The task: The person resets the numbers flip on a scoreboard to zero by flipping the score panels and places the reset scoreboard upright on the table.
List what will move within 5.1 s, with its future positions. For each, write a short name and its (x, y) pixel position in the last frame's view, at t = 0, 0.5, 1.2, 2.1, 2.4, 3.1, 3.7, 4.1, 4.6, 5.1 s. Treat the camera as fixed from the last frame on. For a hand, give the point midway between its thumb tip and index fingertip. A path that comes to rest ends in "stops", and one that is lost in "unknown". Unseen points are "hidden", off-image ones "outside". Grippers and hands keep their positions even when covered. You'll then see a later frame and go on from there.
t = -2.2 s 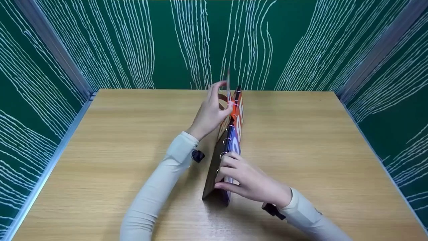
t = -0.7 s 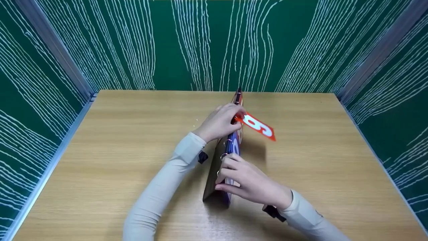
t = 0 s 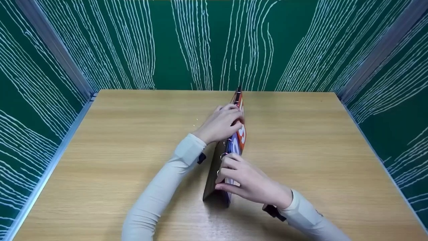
left hand: (252, 120) (251, 118) (252, 112) (230, 108) (225, 116) (231, 124) (230, 124) (231, 126) (224, 121) (220, 119)

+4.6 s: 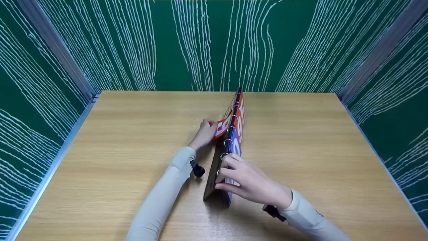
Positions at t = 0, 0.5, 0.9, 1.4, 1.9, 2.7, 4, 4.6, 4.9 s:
red number card: (223, 125) (221, 124) (219, 122) (217, 116) (214, 107) (228, 93) (252, 128) (240, 130) (240, 130)
left hand: (224, 122) (220, 120) (217, 117) (208, 109) (203, 94) (236, 97) (254, 121) stops

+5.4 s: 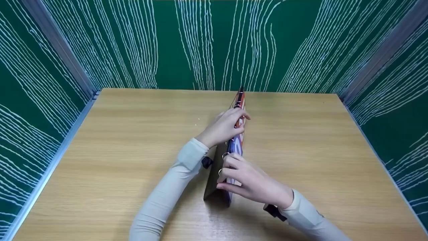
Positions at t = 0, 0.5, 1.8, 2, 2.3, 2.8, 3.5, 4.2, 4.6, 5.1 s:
left hand: (255, 121) (254, 122) (255, 122) (252, 115) (236, 103) (227, 109) (232, 120) (228, 120) (228, 120) (224, 118)
right hand: (228, 183) (228, 185) (229, 193) stops

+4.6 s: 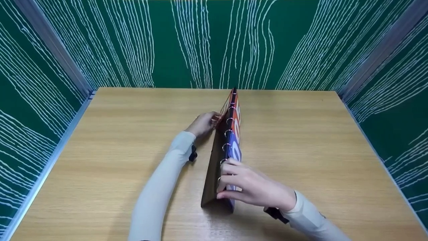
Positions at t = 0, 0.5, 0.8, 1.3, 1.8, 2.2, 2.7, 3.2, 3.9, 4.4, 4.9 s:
red number card: (225, 108) (223, 108) (221, 108) (225, 109) (224, 109) (221, 111) (218, 103) (212, 94) (220, 80) (236, 81) (259, 98)
left hand: (226, 118) (222, 117) (219, 114) (219, 115) (222, 118) (220, 114) (209, 105) (204, 91) (226, 79) (244, 91) (251, 101)

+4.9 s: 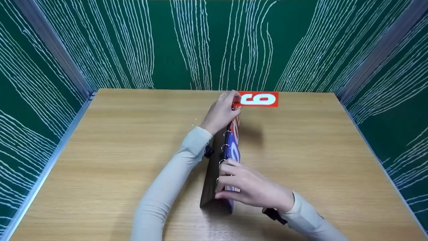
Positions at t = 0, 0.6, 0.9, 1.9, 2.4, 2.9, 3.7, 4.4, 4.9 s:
red number card: (258, 99) (237, 107) (237, 107) (237, 111) stops
left hand: (250, 102) (253, 109) (252, 108) (248, 98) (230, 104) (226, 119) (229, 119) (224, 120) (227, 119)

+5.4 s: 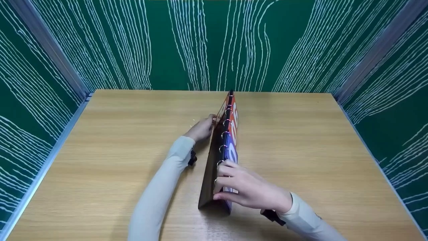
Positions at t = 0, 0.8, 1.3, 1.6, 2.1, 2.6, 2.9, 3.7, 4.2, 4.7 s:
red number card: (221, 110) (221, 111) (219, 110) (218, 109) (216, 107) (213, 105) (212, 102) (210, 94) (218, 87) (228, 83)

